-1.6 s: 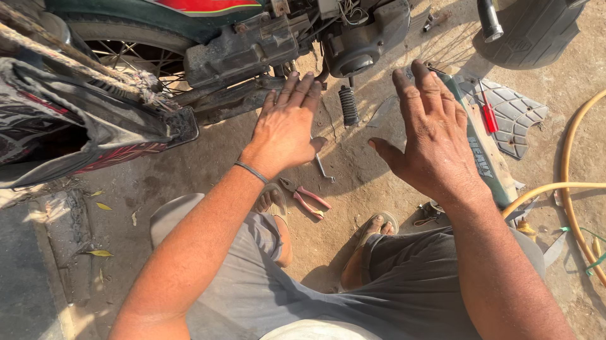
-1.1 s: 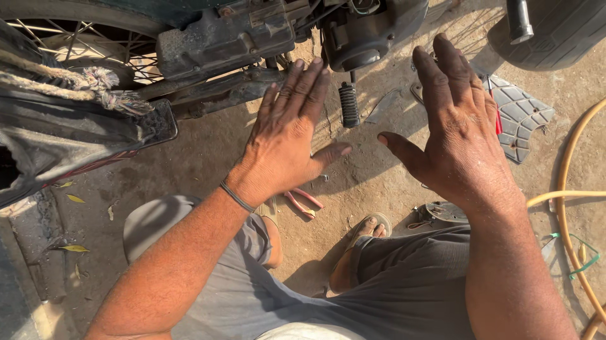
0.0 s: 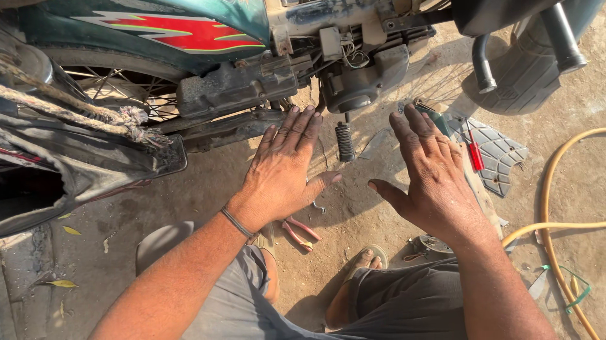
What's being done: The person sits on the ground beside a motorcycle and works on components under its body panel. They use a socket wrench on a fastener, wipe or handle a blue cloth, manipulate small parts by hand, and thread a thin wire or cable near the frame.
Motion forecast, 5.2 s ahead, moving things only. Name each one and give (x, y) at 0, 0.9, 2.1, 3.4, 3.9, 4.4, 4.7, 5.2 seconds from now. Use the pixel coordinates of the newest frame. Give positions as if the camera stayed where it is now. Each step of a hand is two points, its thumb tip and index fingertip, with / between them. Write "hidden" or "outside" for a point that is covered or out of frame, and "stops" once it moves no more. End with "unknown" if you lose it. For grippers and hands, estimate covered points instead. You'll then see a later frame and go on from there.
blue cloth: hidden hidden hidden hidden hidden hidden (348, 269) (313, 268)
black rubber elbow hose: hidden hidden hidden hidden hidden hidden outside (207, 197)
left hand: (338, 179)/(313, 115) (353, 182)/(330, 121) (313, 213)/(303, 198) (259, 211)/(255, 193) unknown
right hand: (371, 188)/(397, 116) (386, 196)/(417, 125) (379, 186)/(407, 194) (373, 293)/(380, 281) (346, 225)/(351, 218) (354, 217)/(354, 213) (355, 257)/(346, 241) (355, 246)/(353, 232)

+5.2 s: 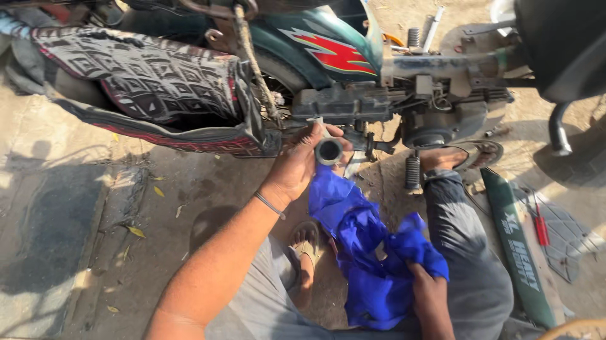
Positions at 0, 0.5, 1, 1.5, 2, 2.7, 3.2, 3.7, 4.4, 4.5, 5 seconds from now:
blue cloth: (374, 250) (391, 214) (360, 256) (396, 223) (366, 251) (381, 240) (408, 229) (367, 237) (348, 247) (350, 249) (353, 246)
black rubber elbow hose: (328, 148) (349, 189) (371, 187) (366, 191) (362, 194) (365, 216) (352, 197) (348, 190) (333, 180) stops
left hand: (320, 131)/(338, 136) (356, 164)/(352, 182) (376, 199)/(370, 180) (357, 169)/(356, 176) (376, 213)/(374, 190) (362, 220)/(369, 209) (361, 211)/(354, 189) (354, 176)/(359, 189) (317, 153)/(338, 177) (320, 154)/(338, 177) (330, 158)/(333, 179)
right hand: (406, 260)/(407, 248) (372, 221)/(371, 203) (382, 233)/(377, 213) (358, 223)/(360, 211) (394, 237)/(394, 219) (379, 226)/(381, 216) (395, 232)/(400, 223) (351, 240)/(360, 233) (343, 239)/(349, 220) (343, 239)/(349, 222) (339, 240)/(346, 224)

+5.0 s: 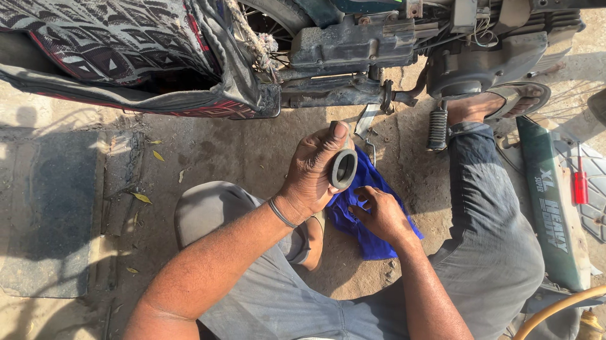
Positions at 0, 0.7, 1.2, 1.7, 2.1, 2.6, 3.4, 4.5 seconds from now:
black rubber elbow hose: (342, 161) (358, 150) (368, 159) (400, 158) (416, 125) (394, 69) (392, 74) (398, 70)
left hand: (338, 126)/(343, 152) (361, 143)/(360, 144) (384, 170)/(383, 147) (395, 171)/(396, 153) (416, 138)/(413, 121) (389, 81)/(383, 72) (392, 74)/(388, 67) (405, 79)/(398, 68)
right hand: (350, 211)/(358, 192) (353, 209)/(358, 190) (367, 190)/(372, 173) (397, 174)/(404, 153) (420, 134)/(418, 122) (392, 90)/(401, 70) (388, 76)/(395, 75) (394, 71)/(398, 73)

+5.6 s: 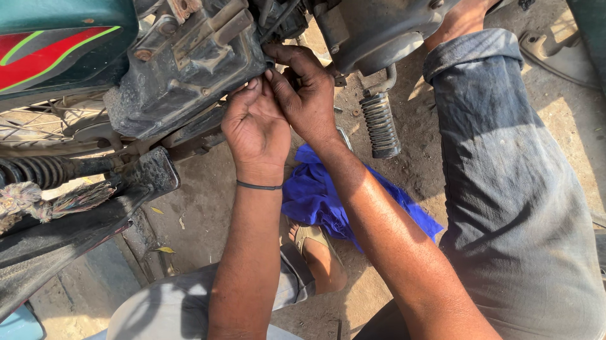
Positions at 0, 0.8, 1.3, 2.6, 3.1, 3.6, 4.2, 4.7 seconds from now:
black rubber elbow hose: (270, 66) (268, 67) (267, 60) (261, 53) (261, 54) hidden hidden hidden
left hand: (252, 86)/(248, 74) (203, 107)/(221, 92) (169, 116)/(219, 88) (154, 123)/(219, 98) (154, 122)/(214, 96) (145, 120)/(215, 103) (192, 95)/(203, 76) (184, 86)/(215, 68)
right hand: (270, 72)/(269, 48) (271, 72)/(263, 48) (262, 74)/(260, 36) (259, 56)/(250, 37) (260, 56)/(260, 47) (260, 54)/(257, 38) (263, 72)/(258, 33) (260, 60)/(257, 41)

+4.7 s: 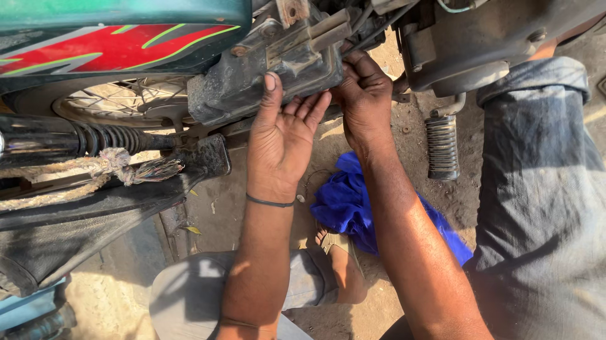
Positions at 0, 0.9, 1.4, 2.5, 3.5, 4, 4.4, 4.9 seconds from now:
dusty black plastic air filter box: (268, 74) (267, 69) (287, 67) (274, 76) (263, 84) stops
left hand: (269, 84)/(292, 69) (275, 99)/(298, 99) (312, 93)/(263, 50) (306, 96)/(267, 63) (346, 104)/(340, 68) (346, 111)/(333, 67) (341, 110)/(329, 63) (341, 110)/(335, 60)
right hand: (335, 68)/(335, 50) (351, 66)/(342, 47) (351, 66)/(343, 57) (340, 75)/(340, 56) (373, 62)/(355, 60) (348, 56)/(356, 47) (346, 48)/(348, 48) (355, 51)/(361, 61)

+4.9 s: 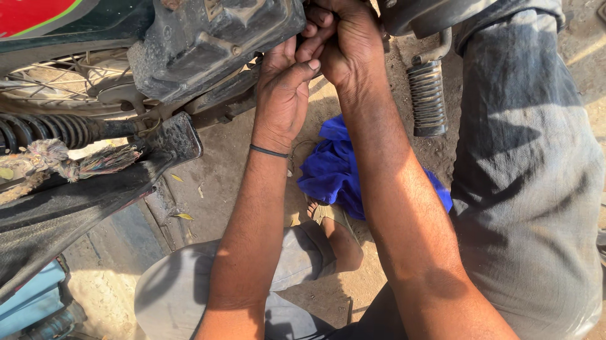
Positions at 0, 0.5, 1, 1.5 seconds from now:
left hand: (311, 69)/(298, 7) (312, 70)/(299, 14) (335, 53)/(310, 12) (346, 45)/outside
right hand: outside/(328, 6) outside/(314, 7) outside/(333, 3) outside

